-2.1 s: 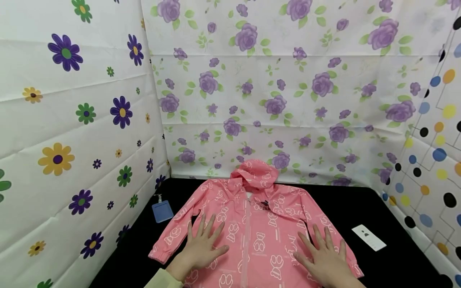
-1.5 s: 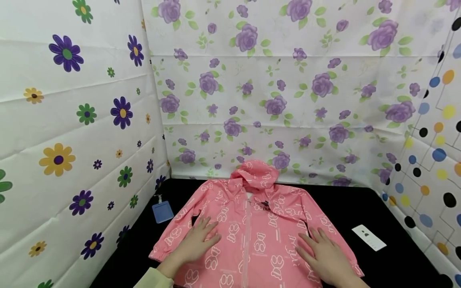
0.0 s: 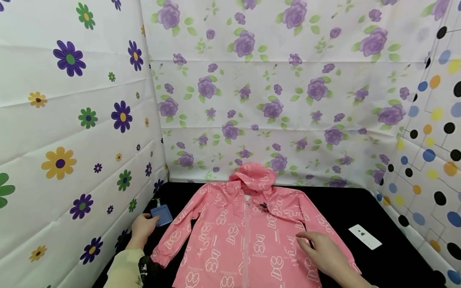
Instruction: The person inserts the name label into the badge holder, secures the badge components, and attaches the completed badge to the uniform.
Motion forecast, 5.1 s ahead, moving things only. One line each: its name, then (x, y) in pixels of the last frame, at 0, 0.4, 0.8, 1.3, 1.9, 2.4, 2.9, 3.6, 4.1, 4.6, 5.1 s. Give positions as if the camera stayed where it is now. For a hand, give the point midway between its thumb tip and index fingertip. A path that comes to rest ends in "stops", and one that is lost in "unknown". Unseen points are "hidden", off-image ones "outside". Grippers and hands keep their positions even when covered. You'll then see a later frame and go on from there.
blue badge holder: (161, 215) (161, 215) (162, 215) (161, 215) (157, 218) (159, 216) (166, 209) (212, 218) (240, 220) (258, 223) (263, 230)
metal badge clip with clear strap: (158, 202) (158, 202) (158, 201) (158, 202) (157, 204) (163, 205) (172, 197) (226, 203) (260, 206) (278, 211) (289, 226)
left hand: (154, 213) (154, 217) (157, 219) (158, 220) (152, 219) (152, 216) (157, 208) (202, 213) (228, 214) (245, 215) (251, 220)
right hand: (290, 235) (291, 234) (289, 236) (295, 236) (302, 238) (305, 240) (309, 240) (304, 232) (297, 232) (290, 230) (288, 220)

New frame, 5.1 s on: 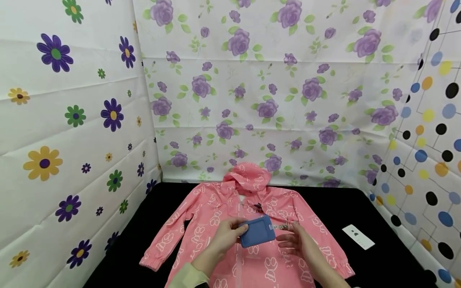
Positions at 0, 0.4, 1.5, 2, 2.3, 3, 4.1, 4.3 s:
blue badge holder: (257, 231) (257, 235) (257, 236) (258, 237) (261, 237) (269, 234) (269, 217) (268, 217)
metal badge clip with clear strap: (283, 227) (282, 234) (281, 237) (281, 239) (279, 235) (284, 229) (273, 223) (272, 222)
left hand: (246, 221) (247, 224) (247, 223) (246, 223) (247, 223) (246, 221) (266, 219) (266, 216)
right hand: (282, 221) (276, 225) (278, 232) (278, 233) (278, 228) (285, 225) (274, 220) (272, 219)

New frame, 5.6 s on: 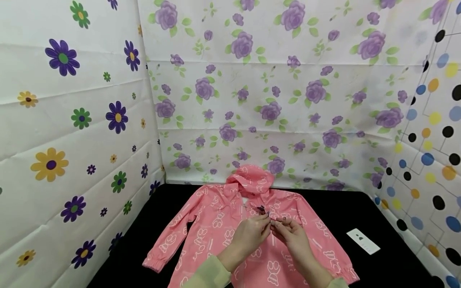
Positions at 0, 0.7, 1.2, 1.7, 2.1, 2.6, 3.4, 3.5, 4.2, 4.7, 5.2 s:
blue badge holder: hidden (270, 223) (270, 228) (269, 227) (269, 221) (269, 225) (269, 225) (269, 225) (267, 228) (262, 227) (264, 230)
metal badge clip with clear strap: (273, 222) (274, 223) (274, 223) (274, 222) (276, 223) (282, 223) (287, 224) stops
left hand: (267, 219) (265, 225) (264, 225) (264, 219) (264, 219) (257, 217) (252, 220) (253, 222) (254, 225) stops
right hand: (272, 219) (274, 219) (274, 219) (276, 218) (277, 218) (282, 219) (287, 219) stops

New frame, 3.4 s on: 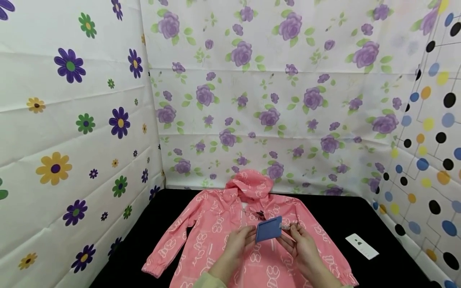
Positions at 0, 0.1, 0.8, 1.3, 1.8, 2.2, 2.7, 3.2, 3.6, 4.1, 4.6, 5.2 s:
blue badge holder: (269, 230) (269, 229) (266, 232) (262, 231) (263, 234) (261, 235) (257, 232) (251, 229) stops
metal badge clip with clear strap: (286, 228) (286, 228) (285, 230) (284, 229) (284, 231) (284, 234) (285, 231) (285, 230) (283, 229) (279, 229) (279, 234) (280, 238)
left hand: (252, 224) (253, 226) (254, 230) (250, 227) (251, 230) (248, 231) (245, 229) (240, 226) stops
right hand: (286, 223) (287, 223) (285, 225) (284, 224) (285, 225) (284, 227) (288, 227) (285, 227) (283, 224) (279, 223) (280, 227) (281, 231)

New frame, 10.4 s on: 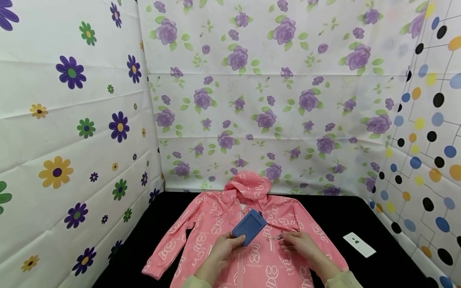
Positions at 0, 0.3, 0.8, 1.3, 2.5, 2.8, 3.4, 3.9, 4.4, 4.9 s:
blue badge holder: (249, 228) (251, 229) (252, 228) (259, 235) (261, 235) (262, 234) (264, 236) (264, 238) (264, 241) (264, 244)
right hand: (277, 232) (275, 231) (271, 229) (269, 231) (270, 234) (271, 235) (273, 238) stops

